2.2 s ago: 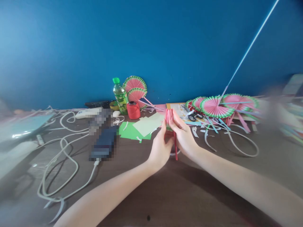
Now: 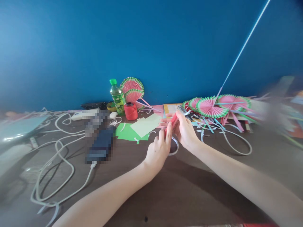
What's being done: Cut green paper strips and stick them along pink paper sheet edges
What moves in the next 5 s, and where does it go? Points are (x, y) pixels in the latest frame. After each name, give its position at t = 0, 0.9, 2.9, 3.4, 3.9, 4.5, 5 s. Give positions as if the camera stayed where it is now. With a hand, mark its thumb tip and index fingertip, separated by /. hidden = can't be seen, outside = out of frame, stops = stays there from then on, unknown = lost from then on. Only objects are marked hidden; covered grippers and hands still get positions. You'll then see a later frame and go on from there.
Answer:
pink and green paper fan with red handles: (173, 119) (167, 114) (201, 118) (190, 112) (177, 106) (167, 107) (162, 107)
left hand: (163, 140)/(171, 124) (155, 126)/(158, 115) (173, 136)/(173, 135) (166, 129)/(163, 127) (163, 129)/(157, 127) (163, 128)/(169, 128) (163, 131)/(164, 133)
right hand: (174, 112)/(168, 116) (168, 111)/(164, 106) unknown

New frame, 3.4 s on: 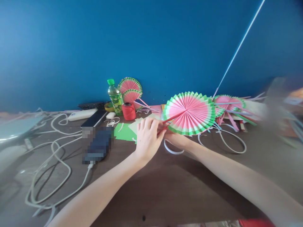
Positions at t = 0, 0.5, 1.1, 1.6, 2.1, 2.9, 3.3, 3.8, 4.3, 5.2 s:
pink and green paper fan with red handles: (187, 112) (175, 106) (165, 107) (160, 107) (152, 108) (148, 111) stops
left hand: (164, 129)/(161, 127) (162, 128)/(155, 126) (161, 128)/(167, 127) (161, 131)/(163, 133) (159, 129)/(163, 130) (157, 130)/(160, 131) (150, 122)/(151, 121) (151, 118)/(150, 121) (149, 118)/(151, 117) (153, 121)/(152, 126)

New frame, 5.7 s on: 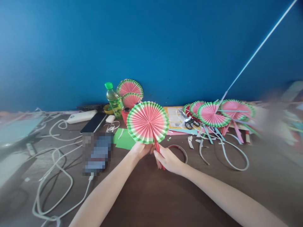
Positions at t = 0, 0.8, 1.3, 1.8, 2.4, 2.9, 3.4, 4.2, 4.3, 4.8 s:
pink and green paper fan with red handles: (148, 122) (148, 123) (151, 122) (151, 121) (154, 120) (155, 121) (157, 120) (154, 120) stops
left hand: (155, 135)/(154, 139) (156, 136)/(158, 141) (157, 136)/(156, 141) (158, 139)/(158, 141) (158, 143)/(161, 146) (158, 143)/(160, 147) (150, 133)/(154, 134) (147, 131)/(147, 120) stops
right hand: (154, 152)/(152, 155) (154, 152)/(153, 155) (153, 152)/(154, 155) (155, 147)/(157, 154) stops

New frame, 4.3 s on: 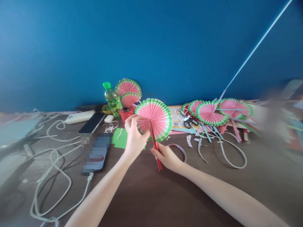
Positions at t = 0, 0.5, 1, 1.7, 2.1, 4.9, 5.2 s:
pink and green paper fan with red handles: (152, 120) (151, 121) (154, 120) (156, 117) (155, 117) (148, 119) (166, 108)
left hand: (146, 131)/(145, 120) (146, 129)/(145, 121) (148, 130)/(149, 123) (145, 128)/(143, 126) (157, 138)/(156, 135) (145, 132)/(149, 135) (150, 133)/(151, 132)
right hand: (151, 150)/(155, 154) (150, 151)/(157, 155) (151, 150)/(158, 154) (155, 143)/(158, 152) (155, 144)/(158, 153) (152, 144)/(152, 150) (162, 130)/(163, 137)

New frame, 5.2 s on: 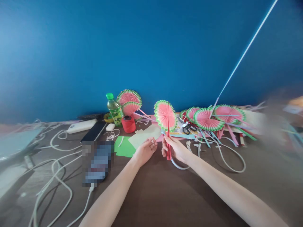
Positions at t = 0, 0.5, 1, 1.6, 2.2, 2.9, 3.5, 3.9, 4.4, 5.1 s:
pink and green paper fan with red handles: (166, 116) (181, 106) (195, 105) (204, 113) (207, 110) (208, 111) (211, 110) stops
left hand: (152, 140)/(153, 139) (152, 140)/(153, 139) (152, 140)/(152, 139) (153, 141)/(154, 141) (153, 140)/(154, 141) (153, 141)/(154, 140) (154, 141)/(154, 141) (156, 143)/(156, 142) (158, 152)/(158, 141) (154, 148)/(154, 140)
right hand: (163, 136)/(164, 143) (180, 126)/(181, 129) (207, 119)/(206, 119) (220, 118)/(221, 115) (225, 117)/(226, 114) (226, 118)/(227, 114) (228, 120)/(227, 118) (224, 117)/(224, 113) (173, 131)/(171, 130) (163, 141)/(160, 135)

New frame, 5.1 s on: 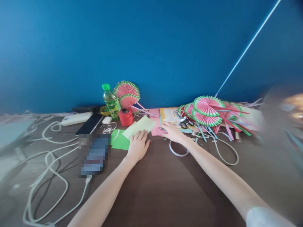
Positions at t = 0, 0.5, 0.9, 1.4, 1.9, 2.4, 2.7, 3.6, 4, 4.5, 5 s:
pink paper sheet: (156, 122) (156, 122) (156, 122) (156, 122) (156, 122) (156, 122) (156, 122) (156, 122) (159, 126) (161, 129) (163, 129)
left hand: (151, 141)/(151, 134) (151, 141)/(152, 134) (149, 141)/(151, 133) (149, 140)/(149, 132) (147, 137)/(148, 131) (155, 130)/(157, 126) (155, 129)/(158, 130) (151, 131)/(156, 122) (151, 129)/(157, 127) (153, 132)/(162, 129) (160, 132)/(168, 130)
right hand: (160, 135)/(158, 129) (162, 131)/(156, 131) (154, 135)/(153, 134) (157, 131)/(157, 133) (163, 126)/(160, 127) (163, 126)/(160, 126) (162, 137)/(158, 129) (164, 132)/(159, 132) (165, 133)/(159, 132) (168, 132)/(161, 128) (168, 125)/(167, 127)

